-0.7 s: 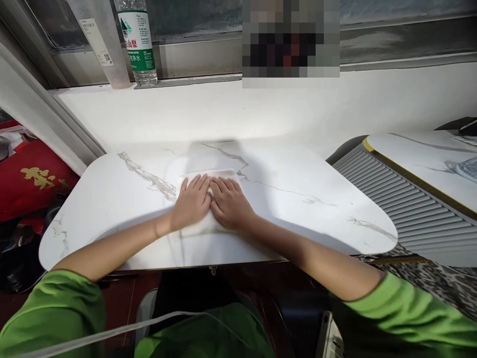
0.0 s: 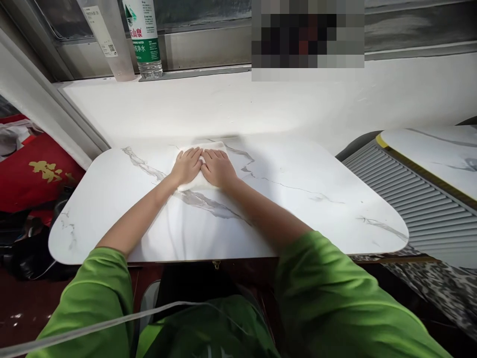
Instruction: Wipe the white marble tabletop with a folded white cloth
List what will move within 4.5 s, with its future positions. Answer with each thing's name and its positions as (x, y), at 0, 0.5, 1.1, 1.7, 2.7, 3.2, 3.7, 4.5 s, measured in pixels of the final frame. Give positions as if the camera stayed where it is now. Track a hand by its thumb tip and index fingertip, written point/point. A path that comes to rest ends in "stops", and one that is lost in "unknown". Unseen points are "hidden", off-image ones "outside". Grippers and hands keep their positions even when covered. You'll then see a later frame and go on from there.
folded white cloth: (201, 169) (196, 220) (184, 170) (174, 206) (163, 224) (148, 189) (143, 183) (119, 184)
left hand: (198, 160)/(202, 151) (195, 209)/(199, 192) (180, 163)/(184, 153) (169, 198)/(175, 183) (158, 215)/(163, 197) (145, 183)/(148, 171) (140, 177)/(145, 166) (119, 178)/(126, 167)
right hand: (203, 164)/(201, 156) (198, 215)/(195, 196) (186, 165)/(183, 158) (173, 203)/(171, 189) (162, 219)/(159, 202) (148, 186)/(146, 177) (143, 180)/(144, 170) (118, 183)/(123, 171)

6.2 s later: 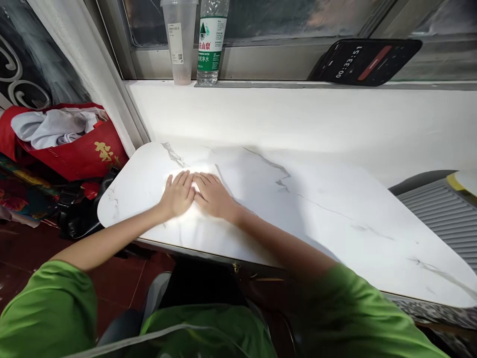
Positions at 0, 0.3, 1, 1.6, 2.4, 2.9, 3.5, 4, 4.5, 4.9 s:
folded white cloth: (194, 194) (210, 211) (226, 161) (255, 202) (267, 179) (265, 179) (280, 228) (279, 172) (324, 231) (344, 211)
left hand: (191, 187)/(193, 175) (209, 201)/(212, 186) (223, 154)/(224, 147) (252, 194)/(250, 179) (268, 171)/(269, 160) (267, 169)/(269, 160) (284, 218)/(284, 197) (281, 164)/(281, 155) (333, 222)/(328, 200) (358, 205)/(350, 185)
right hand: (195, 192)/(190, 180) (214, 206)/(206, 194) (227, 157)/(220, 150) (257, 198)/(246, 184) (271, 174)/(263, 162) (270, 174)/(264, 163) (288, 222)/(276, 199) (285, 168)/(276, 157) (334, 226)/(320, 205) (360, 207)/(343, 187)

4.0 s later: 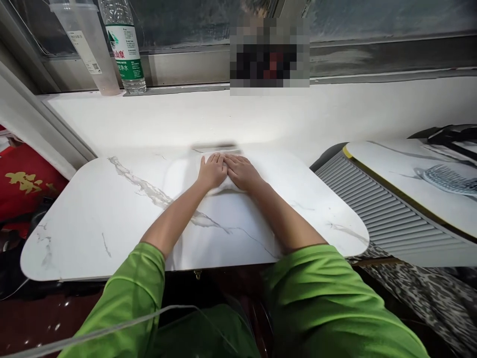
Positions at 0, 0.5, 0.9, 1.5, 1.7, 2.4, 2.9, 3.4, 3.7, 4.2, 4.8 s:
folded white cloth: (224, 172) (263, 221) (276, 199) (259, 173) (256, 185) (221, 201) (212, 172) (204, 218) (194, 225) (182, 170) (176, 197)
left hand: (223, 165)/(223, 156) (266, 212)/(262, 192) (282, 192)/(276, 175) (263, 166)/(259, 155) (258, 177)/(255, 164) (219, 190)/(220, 177) (210, 162)/(211, 155) (203, 208)/(208, 193) (191, 209)/(198, 196) (178, 160)/(183, 156) (173, 187)/(178, 177)
right hand: (227, 168)/(220, 159) (267, 215)/(257, 198) (285, 193)/(272, 178) (266, 166)/(259, 158) (261, 179)/(253, 169) (222, 193)/(213, 182) (212, 166)/(209, 158) (205, 213)/(202, 195) (194, 217)/(192, 200) (181, 167)/(179, 161) (176, 194)/(177, 180)

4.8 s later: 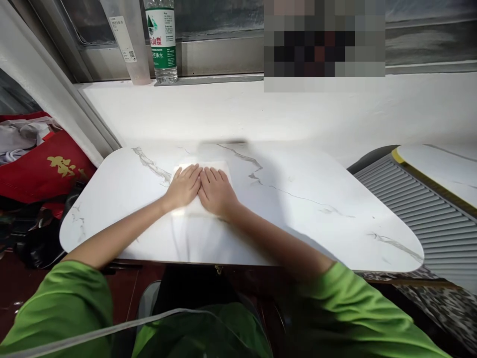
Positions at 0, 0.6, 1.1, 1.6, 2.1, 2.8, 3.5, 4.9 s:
folded white cloth: (199, 190) (182, 216) (177, 164) (170, 181) (140, 230) (150, 170) (107, 233) (114, 192)
left hand: (197, 180)/(202, 170) (179, 205)/(182, 190) (175, 155)/(179, 147) (167, 173)/(172, 162) (135, 217)/(143, 199) (148, 160)/(155, 152) (103, 221)/(113, 202) (111, 183)/(120, 172)
right hand: (199, 187)/(200, 173) (182, 212)/(179, 196) (177, 159)/(176, 150) (170, 177)/(170, 165) (137, 225)/(141, 204) (151, 163)/(152, 156) (103, 228)/(110, 205) (111, 188)/(117, 174)

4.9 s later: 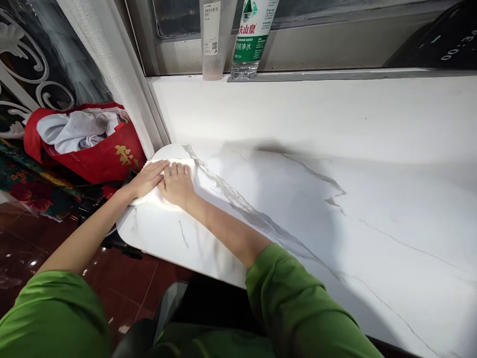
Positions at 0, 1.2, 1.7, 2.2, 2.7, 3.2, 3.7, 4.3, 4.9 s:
folded white cloth: (162, 184) (206, 175) (216, 165) (257, 210) (305, 239) (284, 173) (307, 214) (343, 225) (338, 187)
left hand: (162, 175)/(170, 165) (206, 166)/(211, 157) (214, 155)/(220, 148) (256, 199)/(260, 184) (311, 226)/(311, 204) (284, 163)/(287, 157) (307, 201)/(306, 184) (352, 213)/(349, 193) (344, 177)/(341, 164)
right hand: (162, 181)/(168, 167) (209, 170)/(208, 161) (221, 159)/(218, 152) (265, 207)/(255, 193) (319, 235)/(300, 209) (291, 170)/(282, 161) (318, 208)/(303, 190) (363, 216)/(341, 198) (354, 179)/(336, 169)

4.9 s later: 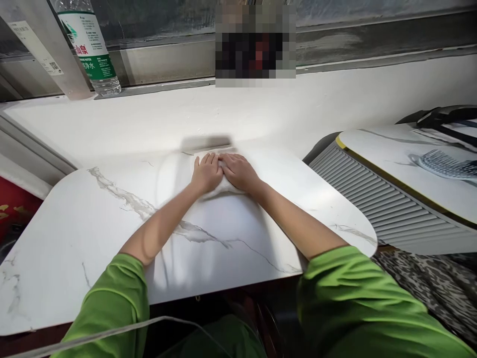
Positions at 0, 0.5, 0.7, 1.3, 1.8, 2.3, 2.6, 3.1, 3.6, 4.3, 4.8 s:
folded white cloth: (221, 174) (295, 230) (292, 215) (247, 159) (246, 177) (245, 232) (227, 197) (216, 163) (212, 210) (188, 199) (182, 168)
left hand: (219, 166)/(218, 156) (298, 225)/(286, 199) (294, 210)/(282, 188) (248, 149)/(247, 142) (248, 171)/(245, 159) (246, 224)/(241, 200) (226, 189)/(223, 174) (211, 154)/(213, 147) (208, 203)/(209, 186) (185, 192)/(188, 178) (178, 164)/(182, 154)
right hand: (224, 166)/(216, 161) (303, 221)/(281, 205) (299, 207)/(278, 194) (253, 149)/(243, 144) (252, 172)/(244, 162) (250, 223)/(238, 206) (232, 189)/(221, 179) (218, 155)/(211, 151) (214, 203)/(207, 189) (191, 192)/(185, 184) (183, 164)/(179, 159)

